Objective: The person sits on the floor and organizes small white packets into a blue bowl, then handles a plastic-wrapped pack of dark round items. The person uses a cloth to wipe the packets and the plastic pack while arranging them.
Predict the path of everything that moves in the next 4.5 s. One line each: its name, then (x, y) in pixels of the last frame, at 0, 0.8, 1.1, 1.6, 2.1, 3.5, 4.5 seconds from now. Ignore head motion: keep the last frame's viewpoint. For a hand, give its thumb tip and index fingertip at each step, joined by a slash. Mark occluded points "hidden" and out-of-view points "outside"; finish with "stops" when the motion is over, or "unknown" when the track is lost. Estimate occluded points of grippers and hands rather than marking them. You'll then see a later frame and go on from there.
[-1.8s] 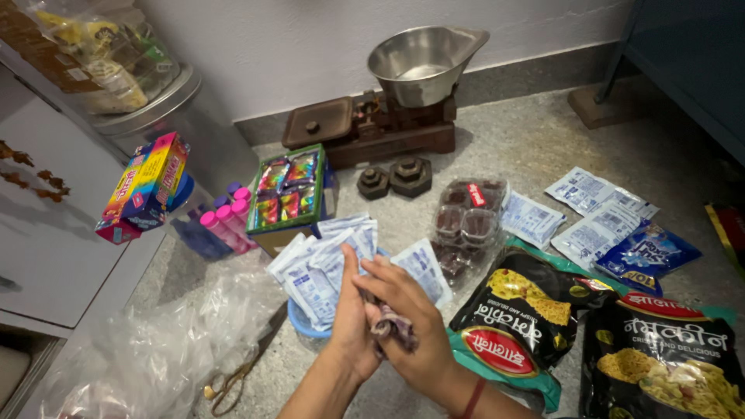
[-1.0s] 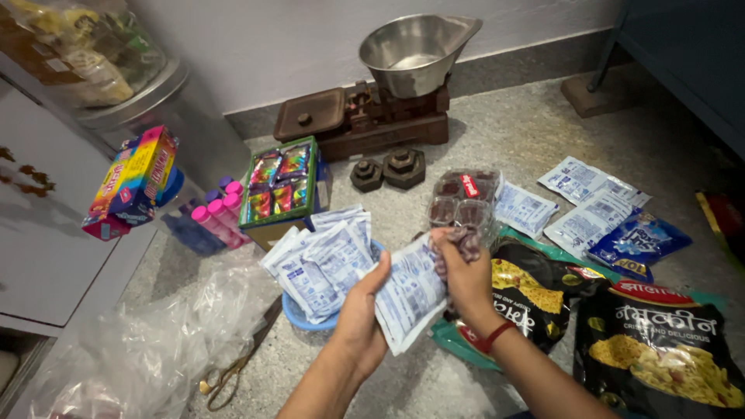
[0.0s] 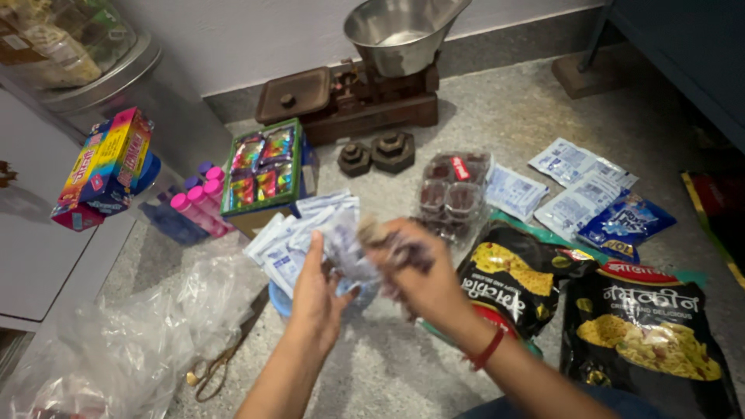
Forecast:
purple checked cloth: (398, 254) (365, 262) (382, 264) (373, 303) (401, 264) (388, 256) (338, 245)
blue and white Surf Excel sachet: (347, 250) (345, 308) (330, 278) (321, 280) (359, 235) (304, 273) (289, 267)
left hand: (312, 245)/(339, 245) (335, 254)/(365, 244) (293, 235)/(350, 233) (284, 235)/(341, 245) (351, 255)/(334, 250) (303, 289)/(299, 267) (317, 287)/(323, 259)
right hand: (374, 261)/(373, 246) (351, 271)/(343, 229) (373, 273)/(356, 236) (370, 305)/(343, 267) (371, 266)/(371, 253) (371, 259)/(391, 259) (351, 235)/(337, 219)

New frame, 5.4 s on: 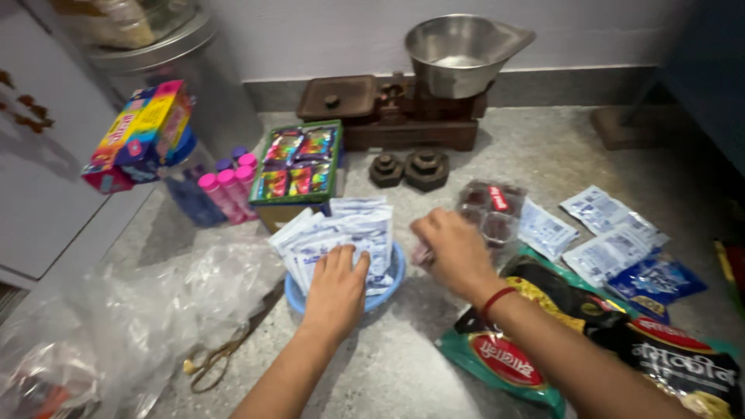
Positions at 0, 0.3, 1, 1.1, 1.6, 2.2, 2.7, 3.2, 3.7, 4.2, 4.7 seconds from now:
purple checked cloth: (423, 254) (531, 211) (540, 237) (552, 230) (529, 242) (439, 325) (441, 288) (440, 327) (438, 315) (459, 316) (463, 313)
blue and white Surf Excel sachet: (545, 229) (545, 229) (534, 219) (547, 209) (526, 177) (377, 263) (386, 282) (396, 272) (418, 251) (404, 260) (403, 266)
left hand: (359, 281)/(364, 254) (387, 273)/(392, 246) (373, 272)/(375, 249) (374, 272)/(374, 251) (427, 243)/(406, 221) (378, 242)/(392, 239) (370, 248)/(400, 259) (392, 256)/(402, 260) (414, 259)/(414, 251) (395, 250)/(399, 256) (398, 267)/(394, 257)
right hand: (430, 251)/(419, 233) (533, 216)/(538, 206) (552, 244)/(555, 233) (558, 238)/(563, 228) (521, 212)/(524, 214) (415, 279)/(405, 282) (426, 260)/(426, 263) (409, 290)/(404, 288) (427, 271)/(418, 276) (438, 272)/(437, 285) (436, 285)/(438, 288)

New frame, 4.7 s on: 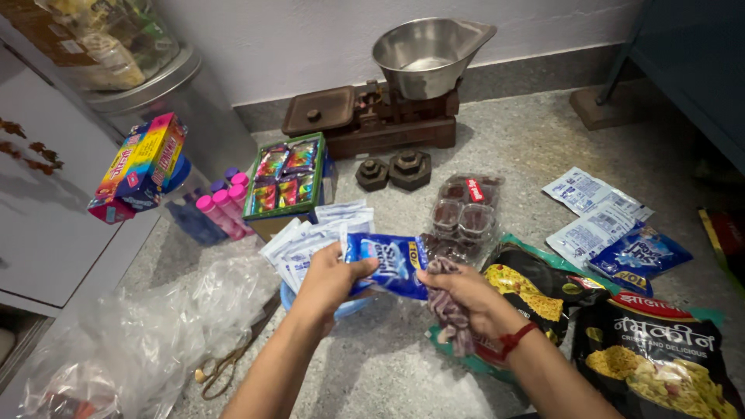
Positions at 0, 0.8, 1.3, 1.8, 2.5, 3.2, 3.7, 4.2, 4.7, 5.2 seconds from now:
purple checked cloth: (449, 306) (448, 274) (386, 271) (421, 263) (370, 316) (419, 278) (451, 273) (450, 289) (379, 308) (400, 287)
blue and white Surf Excel sachet: (385, 264) (379, 267) (433, 275) (388, 277) (408, 285) (399, 307) (390, 288) (383, 286) (380, 270) (374, 314)
left hand: (378, 266)/(375, 256) (362, 267)/(362, 261) (379, 262)/(399, 263) (354, 241)/(391, 251) (340, 241)/(390, 264) (395, 269)/(413, 276) (339, 245)/(383, 252) (325, 246)/(359, 253) (332, 251)/(378, 244) (343, 249)/(403, 255)
right hand: (421, 280)/(424, 283) (435, 259)/(432, 261) (392, 261)/(387, 236) (414, 250)/(411, 236) (362, 299)/(360, 259) (414, 256)/(410, 256) (460, 233)/(439, 243) (423, 259)/(404, 263) (363, 301)/(363, 276) (385, 266)/(388, 238)

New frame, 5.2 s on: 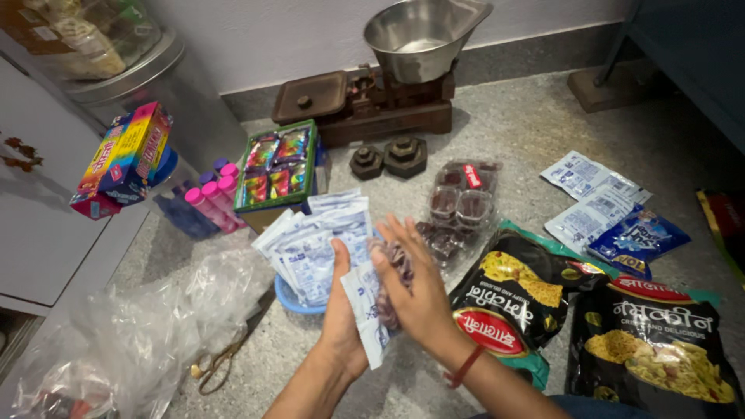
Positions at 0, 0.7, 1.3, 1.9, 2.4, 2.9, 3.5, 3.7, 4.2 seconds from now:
purple checked cloth: (395, 277) (387, 288) (367, 313) (413, 276) (422, 291) (425, 280) (423, 288) (382, 286) (397, 281)
blue and white Surf Excel sachet: (368, 306) (356, 291) (410, 277) (381, 297) (365, 273) (329, 233) (337, 251) (324, 256) (328, 244)
left hand: (334, 241)/(396, 245) (308, 235)/(375, 224) (336, 252)/(394, 247) (323, 244)/(388, 256) (351, 260)/(356, 254) (321, 234)/(322, 225) (325, 250)/(316, 240) (284, 242)/(287, 233) (266, 259)/(260, 251)
right hand: (378, 257)/(381, 227) (373, 268)/(381, 233) (346, 305)/(342, 250) (388, 264)/(389, 266) (396, 266)/(394, 264) (406, 259)/(407, 262) (410, 271)/(406, 262) (392, 293)/(369, 275) (354, 294)/(329, 273)

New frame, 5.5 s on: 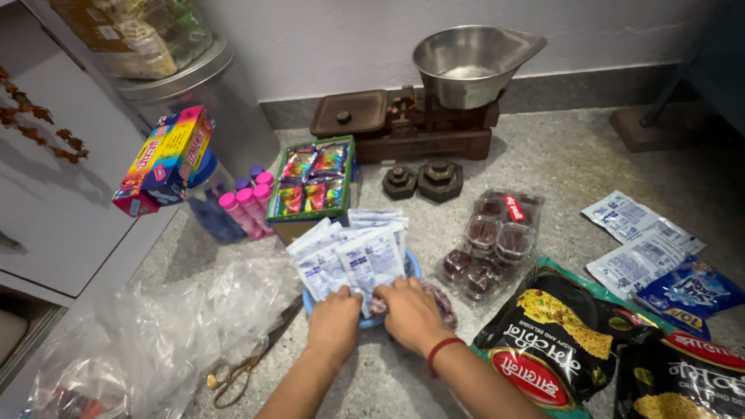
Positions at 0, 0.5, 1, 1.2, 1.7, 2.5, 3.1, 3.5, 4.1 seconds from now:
purple checked cloth: (435, 303) (458, 271) (651, 284) (646, 291) (662, 287) (537, 302) (495, 314) (467, 327) (428, 302)
blue and white Surf Excel sachet: (689, 293) (689, 293) (689, 293) (721, 282) (721, 278) (515, 268) (469, 298) (458, 312) (459, 287)
left hand: (350, 313)/(354, 306) (381, 299)/(384, 289) (408, 301)/(410, 289) (406, 304)/(408, 290) (403, 309)/(404, 298) (440, 309)/(423, 245) (446, 308)/(434, 296) (449, 315)/(441, 310) (420, 291)/(437, 287)
right hand: (394, 308)/(376, 293) (470, 279)/(464, 260) (642, 281)/(669, 290) (627, 299)/(666, 308) (666, 289)/(681, 294) (532, 256)/(533, 263) (523, 264)/(510, 269) (477, 297)/(464, 290) (432, 313)/(430, 287)

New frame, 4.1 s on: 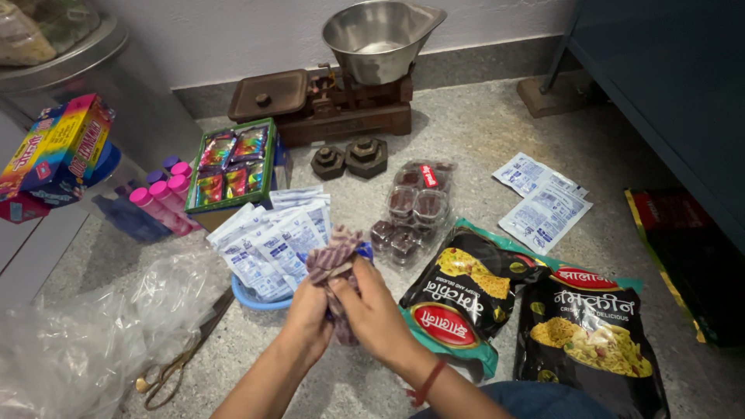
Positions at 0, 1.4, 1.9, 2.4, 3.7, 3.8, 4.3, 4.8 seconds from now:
purple checked cloth: (336, 270) (329, 267) (383, 249) (402, 266) (308, 281) (319, 278) (381, 240) (302, 294)
blue and white Surf Excel sachet: (359, 251) (382, 271) (341, 274) (337, 263) (338, 257) (344, 265) (340, 297) (325, 262)
left hand: (334, 263)/(352, 257) (301, 246)/(345, 245) (317, 256)/(346, 266) (293, 245)/(327, 256) (271, 246)/(326, 250) (279, 249)/(332, 250) (295, 251)/(357, 258) (254, 248)/(313, 260)
right hand: (339, 280)/(338, 256) (321, 288)/(338, 242) (374, 247)/(378, 249) (402, 234)/(380, 243) (303, 315)/(311, 268) (314, 301)/(322, 262) (374, 255)/(377, 239) (304, 327)/(303, 289)

